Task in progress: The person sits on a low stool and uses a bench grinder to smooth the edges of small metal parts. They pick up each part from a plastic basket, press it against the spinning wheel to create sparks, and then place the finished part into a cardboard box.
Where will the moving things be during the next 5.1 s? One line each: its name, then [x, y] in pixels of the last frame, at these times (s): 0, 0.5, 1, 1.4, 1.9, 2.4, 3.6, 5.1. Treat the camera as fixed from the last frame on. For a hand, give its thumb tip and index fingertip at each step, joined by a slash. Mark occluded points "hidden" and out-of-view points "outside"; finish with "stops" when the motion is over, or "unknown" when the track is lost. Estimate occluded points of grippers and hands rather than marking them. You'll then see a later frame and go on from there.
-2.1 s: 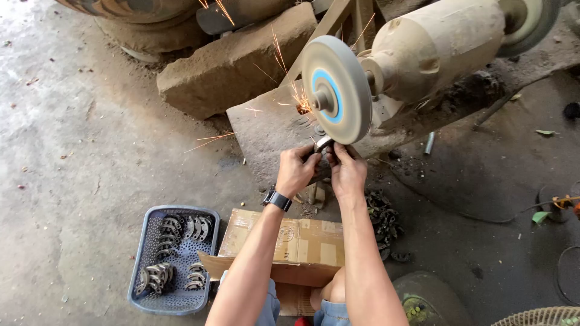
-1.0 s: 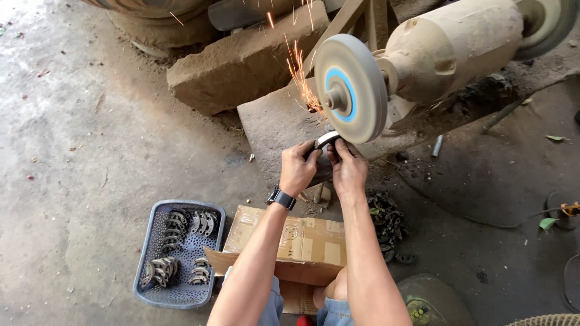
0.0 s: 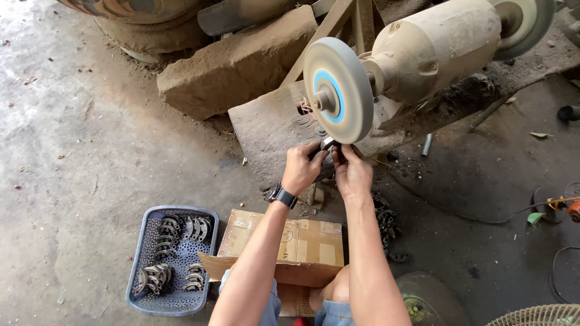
curved metal brake shoe: [326, 144] [321, 142] [325, 144] [314, 141] stops
left hand: [324, 152]/[321, 142] [318, 151]/[315, 141] [323, 151]/[319, 142] [304, 153]/[301, 144] [308, 153]/[305, 144] stops
right hand: [346, 144]/[347, 138] [340, 144]/[341, 140] [345, 145]/[347, 139] [327, 143]/[323, 139] [328, 142]/[326, 138] stops

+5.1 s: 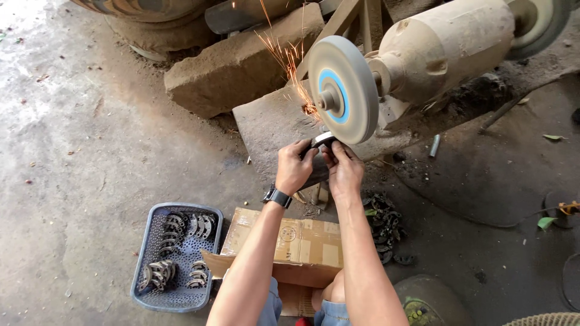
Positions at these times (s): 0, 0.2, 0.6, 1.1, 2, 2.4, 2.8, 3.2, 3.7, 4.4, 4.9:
curved metal brake shoe: [322, 139] [319, 141] [325, 144] [342, 148] [345, 150] [341, 142] [345, 147] [352, 147] [337, 140] [339, 141] [333, 138]
left hand: [314, 149]/[311, 140] [311, 150]/[308, 140] [315, 152]/[311, 141] [343, 151]/[337, 146] [344, 150]/[344, 143] [334, 151]/[330, 142] [343, 151]/[337, 142] [352, 148]/[350, 142] [325, 150]/[322, 140] [335, 143]/[332, 134] [321, 146]/[320, 138]
right hand: [337, 143]/[335, 139] [333, 144]/[332, 139] [340, 147]/[337, 142] [366, 142]/[361, 135] [367, 142]/[362, 138] [357, 143]/[356, 139] [365, 140]/[362, 134] [374, 138]/[370, 133] [349, 141]/[345, 137] [356, 141]/[353, 135] [344, 143]/[339, 139]

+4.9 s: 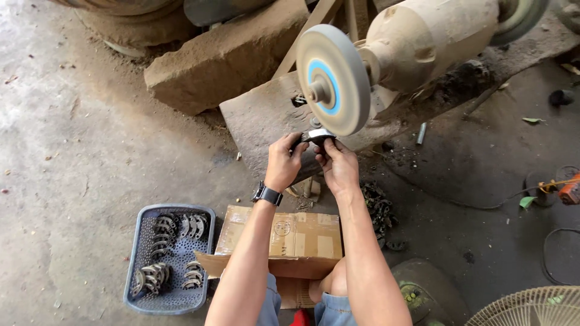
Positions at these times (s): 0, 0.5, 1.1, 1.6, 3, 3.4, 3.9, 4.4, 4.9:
curved metal brake shoe: [316, 135] [319, 137] [316, 136] [312, 137] [306, 137] [310, 137] [307, 135] [303, 135] [310, 135]
left hand: [304, 144]/[303, 136] [314, 142]/[311, 135] [305, 141]/[304, 133] [305, 146]/[301, 138] [302, 144]/[298, 138] [298, 149]/[295, 139] [299, 149]/[297, 141] [290, 148]/[288, 137] [300, 148]/[297, 140]
right hand: [328, 140]/[323, 136] [334, 140]/[328, 136] [329, 141]/[322, 137] [327, 139]/[323, 133] [322, 138]/[319, 132] [320, 141]/[316, 136] [321, 140]/[317, 136] [315, 142]/[311, 136] [322, 139]/[320, 135]

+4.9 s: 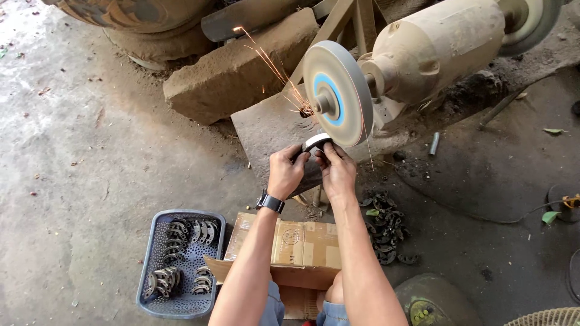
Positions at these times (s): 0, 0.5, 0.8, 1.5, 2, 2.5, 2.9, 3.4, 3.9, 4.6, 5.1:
curved metal brake shoe: [315, 141] [315, 142] [308, 144] [313, 141] [314, 142] [324, 146] [337, 141] [323, 142] [320, 141] [324, 138] [308, 144]
left hand: [306, 154]/[303, 147] [308, 154]/[305, 146] [295, 155]/[293, 144] [304, 155]/[302, 148] [307, 153]/[304, 144] [312, 154]/[310, 144] [327, 141]/[327, 144] [319, 149]/[320, 151] [311, 157]/[310, 151] [314, 144]/[316, 131] [296, 158]/[293, 148]
right hand: [328, 145]/[325, 142] [329, 147]/[326, 143] [319, 149]/[315, 143] [324, 145]/[321, 143] [329, 147]/[327, 143] [334, 150]/[331, 145] [347, 148]/[343, 148] [339, 143]/[338, 141] [330, 142]/[326, 138] [341, 142]/[336, 139] [321, 144]/[315, 141]

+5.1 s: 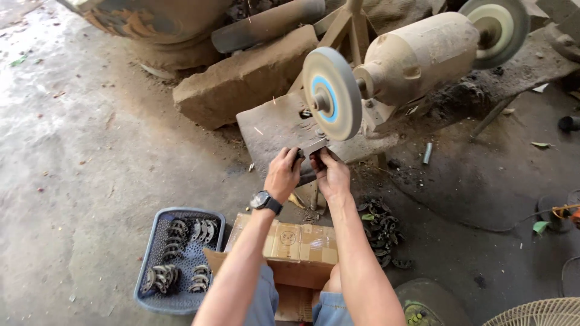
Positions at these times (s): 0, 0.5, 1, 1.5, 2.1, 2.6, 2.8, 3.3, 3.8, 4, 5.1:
curved metal brake shoe: [313, 148] [242, 196] [165, 209] [199, 227] [200, 231] stops
curved metal brake shoe: hidden hidden hidden hidden hidden hidden hidden [382, 206] [368, 220] [371, 210] [331, 166]
left hand: [301, 160]/[299, 150] [247, 222]/[247, 203] [176, 225]/[168, 214] [210, 227]/[205, 226] [194, 205]/[192, 203] [371, 249]/[375, 223] [393, 247]/[396, 223] [367, 241]/[371, 216] [368, 218]/[368, 200] [361, 219]/[358, 204] [319, 171]/[319, 167]
right hand: [325, 149]/[320, 146] [252, 185]/[248, 186] [180, 215]/[179, 210] [196, 217]/[196, 211] [229, 214]/[230, 210] [396, 194]/[389, 199] [401, 212]/[399, 213] [372, 206]/[379, 203] [374, 216]/[372, 216] [385, 210]/[384, 210] [348, 169]/[344, 165]

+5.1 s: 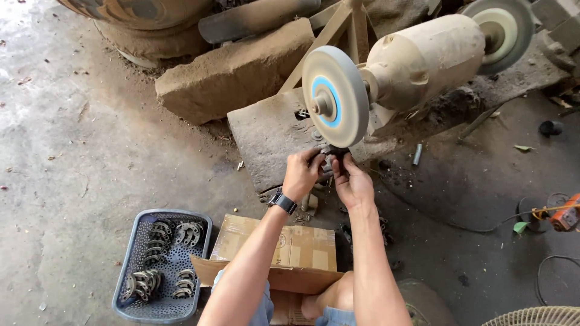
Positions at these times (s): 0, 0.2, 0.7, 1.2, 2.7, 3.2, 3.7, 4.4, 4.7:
curved metal brake shoe: [333, 151] [329, 150] [331, 149] [325, 148] [321, 148] [329, 149] stops
left hand: [322, 156]/[322, 151] [321, 152]/[319, 147] [324, 148]/[322, 145] [318, 150]/[318, 144] [309, 155]/[309, 149] [322, 155]/[322, 148] [315, 156]/[315, 149] [316, 160]/[314, 152] [319, 161]/[316, 154]
right hand: [349, 155]/[344, 152] [345, 154]/[339, 151] [346, 151]/[339, 148] [340, 150]/[333, 148] [334, 152]/[326, 149] [346, 152]/[341, 148] [341, 152]/[333, 149] [340, 154]/[335, 150] [341, 151]/[338, 145]

